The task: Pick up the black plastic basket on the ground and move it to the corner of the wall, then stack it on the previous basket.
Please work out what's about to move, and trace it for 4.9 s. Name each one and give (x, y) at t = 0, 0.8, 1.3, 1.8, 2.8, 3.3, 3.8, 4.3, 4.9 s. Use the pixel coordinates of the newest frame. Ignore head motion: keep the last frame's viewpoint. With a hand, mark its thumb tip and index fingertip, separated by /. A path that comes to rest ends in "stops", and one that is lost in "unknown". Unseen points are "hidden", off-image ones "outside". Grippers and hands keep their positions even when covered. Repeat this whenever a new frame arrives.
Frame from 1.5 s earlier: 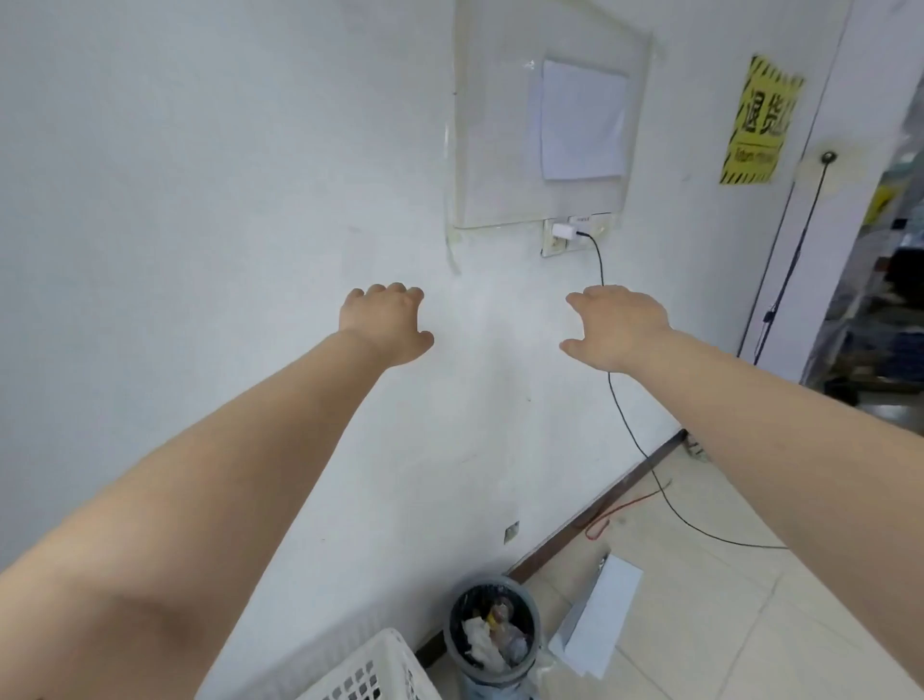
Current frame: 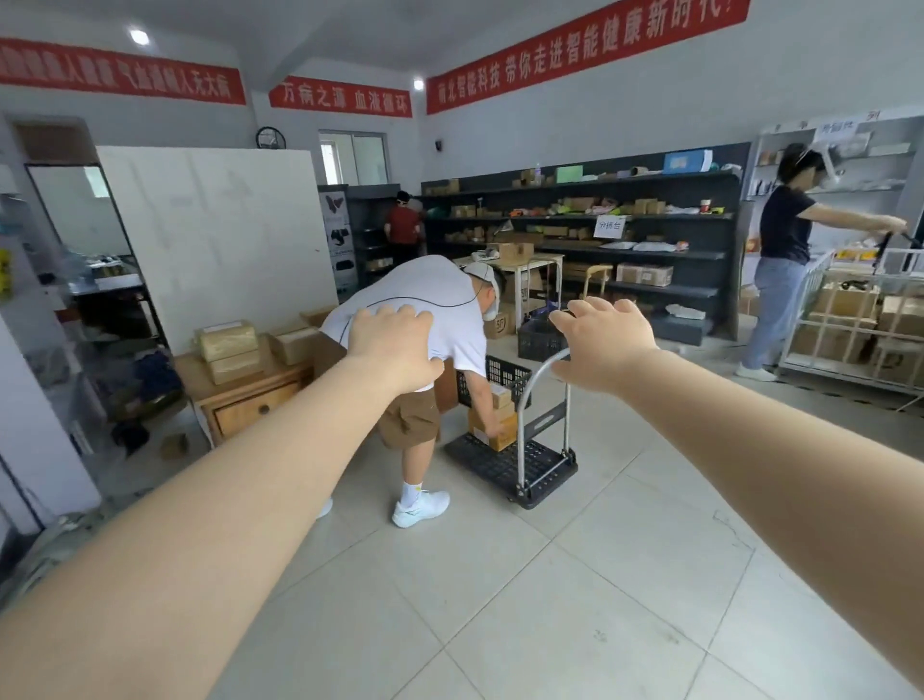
left hand: (437, 353)/(422, 321) (643, 294)/(636, 264) (641, 257)/(637, 237) (655, 238)/(648, 221) (630, 226)/(623, 217) (618, 227)/(611, 220) (579, 227)/(573, 220) (548, 230)/(540, 223) (511, 250)/(502, 246)
right hand: (548, 354)/(549, 307) (721, 293)/(722, 260) (698, 258)/(704, 236) (696, 236)/(697, 217) (652, 224)/(651, 213) (637, 226)/(634, 216) (598, 222)/(593, 214) (557, 227)/(550, 220) (513, 248)/(503, 242)

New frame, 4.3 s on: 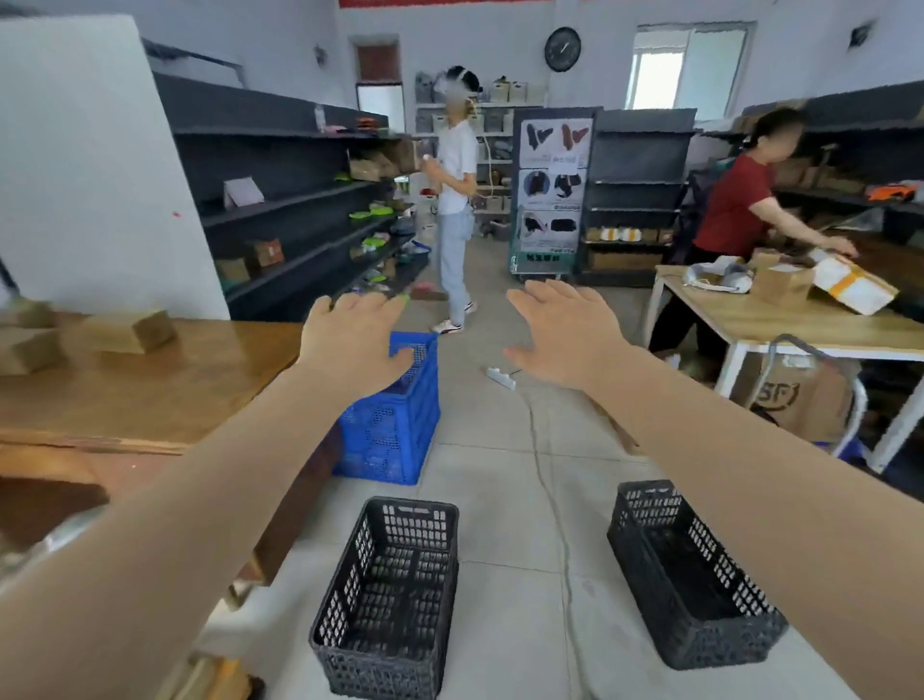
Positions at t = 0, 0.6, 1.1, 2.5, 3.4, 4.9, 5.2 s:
black plastic basket: (390, 595) (390, 595) (390, 595) (399, 580) (389, 493) hidden hidden
left hand: (411, 344)/(399, 294) (344, 349)/(323, 326) (309, 383)/(278, 369) (364, 657)/(367, 657) (419, 592)/(432, 579) unknown
right hand: (502, 343)/(508, 286) (412, 337)/(403, 304) (368, 357)/(351, 336) (401, 508)/(409, 513) (334, 401)/(356, 408) unknown

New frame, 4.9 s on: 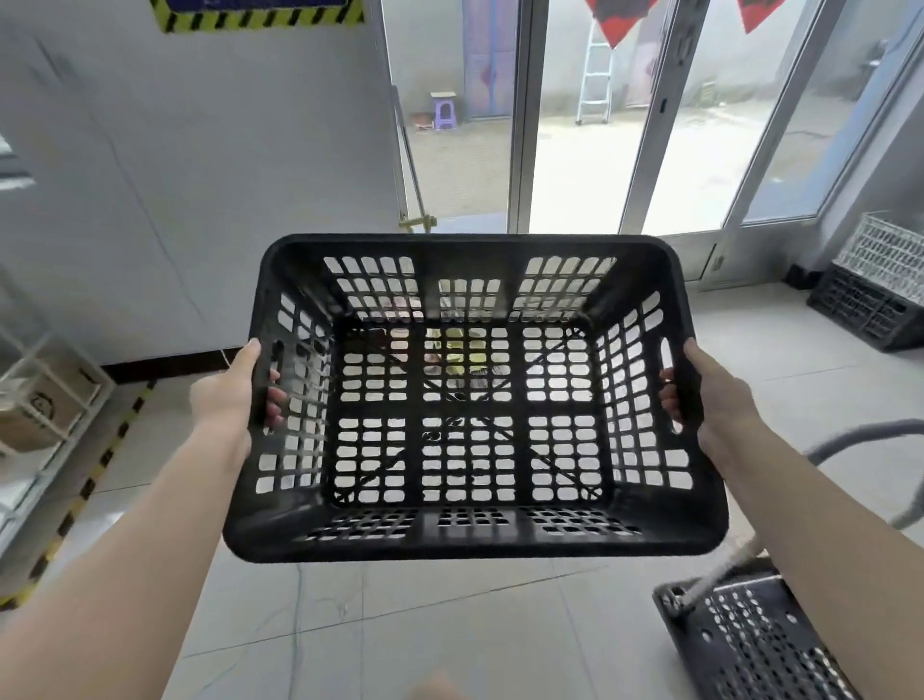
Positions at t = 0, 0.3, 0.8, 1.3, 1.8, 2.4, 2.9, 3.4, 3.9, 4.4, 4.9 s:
black plastic basket: (474, 401) (465, 346) (501, 273) (552, 229) (601, 199) (687, 183) (758, 170) (833, 160) (905, 158) outside outside
left hand: (254, 337)/(275, 377) (308, 274)/(318, 303) (400, 198)/(403, 218) (478, 163)/(478, 182) (547, 140)/(545, 154) (647, 127)/(642, 140) (720, 122)/(715, 132) (800, 113)/(793, 123) (864, 115)/(856, 126) (906, 119)/(897, 127) outside
right hand: (682, 341)/(668, 375) (614, 281)/(605, 311) (616, 226)/(607, 247) (655, 184)/(646, 200) (691, 176)/(678, 189) (782, 169)/(767, 181) (851, 159)/(834, 171) outside/(911, 166) outside outside outside

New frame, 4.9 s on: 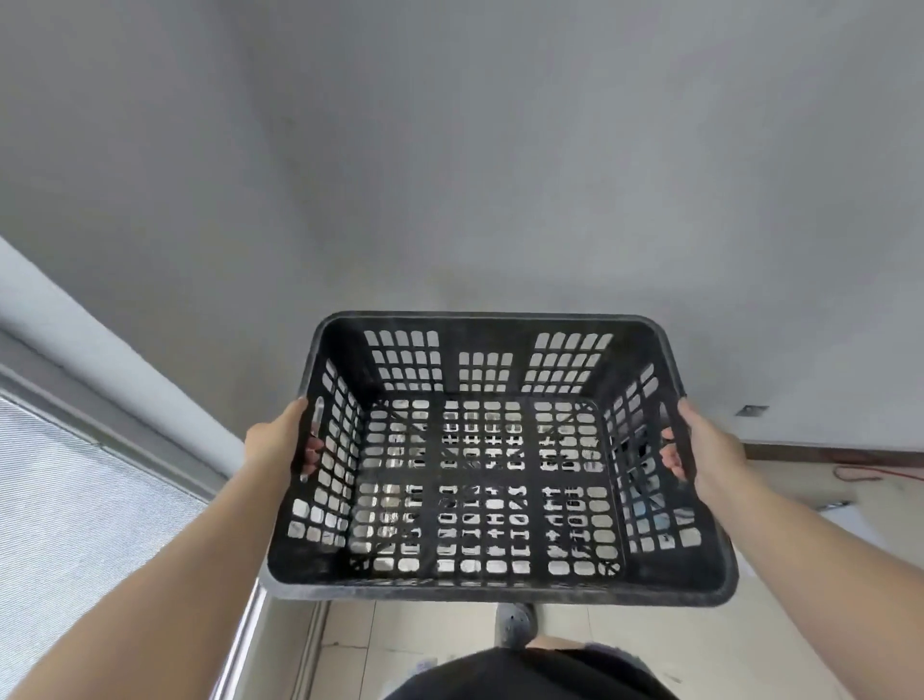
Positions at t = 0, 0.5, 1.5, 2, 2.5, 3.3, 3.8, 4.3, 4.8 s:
black plastic basket: (494, 459) (494, 405) (502, 415) (504, 418) (509, 418) (511, 406) stops
left hand: (309, 399)/(313, 432) (341, 379)/(348, 402) (354, 391)/(364, 416) (359, 390)/(364, 416) (359, 392)/(366, 418) (362, 384)/(370, 408) (361, 384)/(368, 410) (362, 388)/(370, 414) (379, 350)/(365, 349)
right hand: (682, 398)/(665, 436) (645, 373)/(637, 405) (651, 392)/(637, 423) (654, 396)/(642, 427) (660, 396)/(649, 426) (658, 385)/(646, 418) (658, 387)/(641, 418) (659, 387)/(644, 418) (664, 373)/(672, 400)

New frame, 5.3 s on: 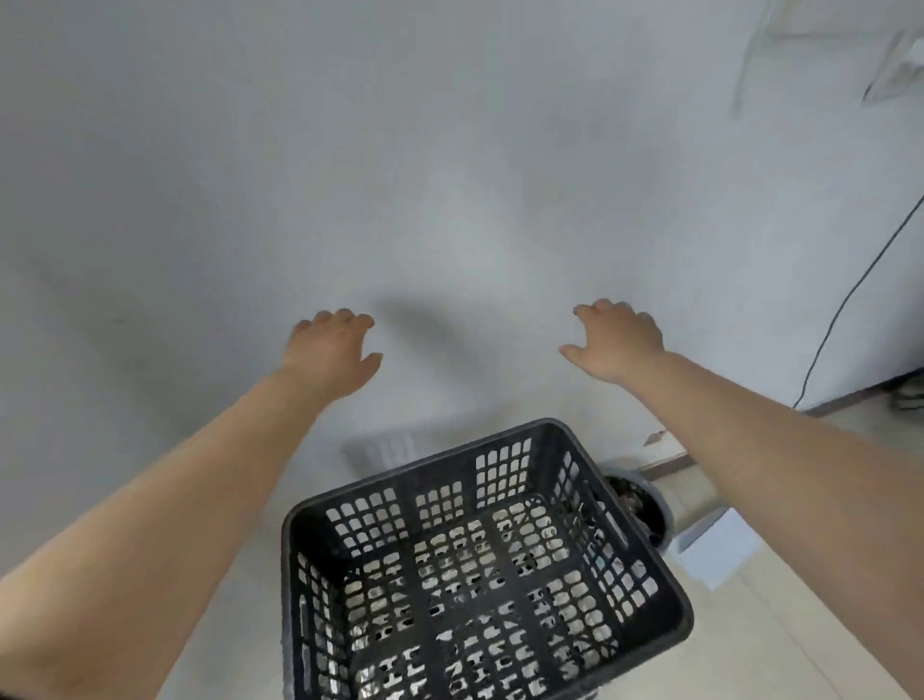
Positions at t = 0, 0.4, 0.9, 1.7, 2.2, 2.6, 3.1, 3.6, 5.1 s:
left hand: (378, 345)/(366, 312) (484, 259)/(476, 210) outside unknown
right hand: (560, 342)/(577, 308) (664, 295)/(700, 239) outside unknown

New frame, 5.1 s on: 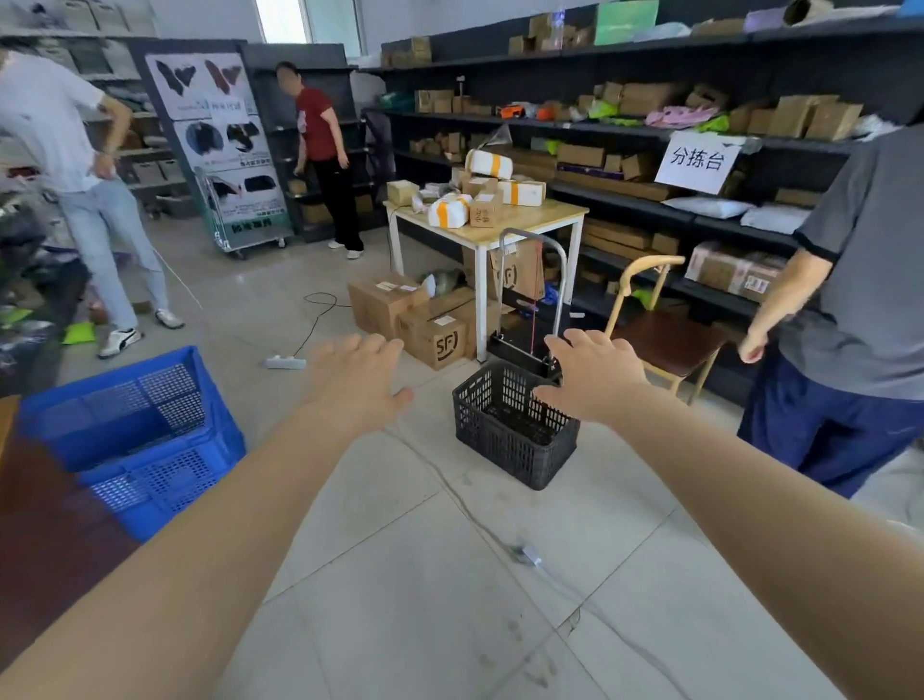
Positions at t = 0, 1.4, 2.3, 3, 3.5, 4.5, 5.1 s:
black plastic basket: (514, 424) (514, 424) (514, 419) (515, 330) (544, 338) (858, 629) outside
left hand: (411, 381)/(397, 335) (464, 308)/(463, 303) (482, 378)/(477, 384) (488, 274)/(480, 288) (534, 263)/(521, 282) outside/(921, 466) outside
right hand: (530, 384)/(545, 333) (538, 342)/(556, 340) (568, 416)/(561, 426) (585, 327)/(569, 337) (617, 352)/(595, 366) outside unknown

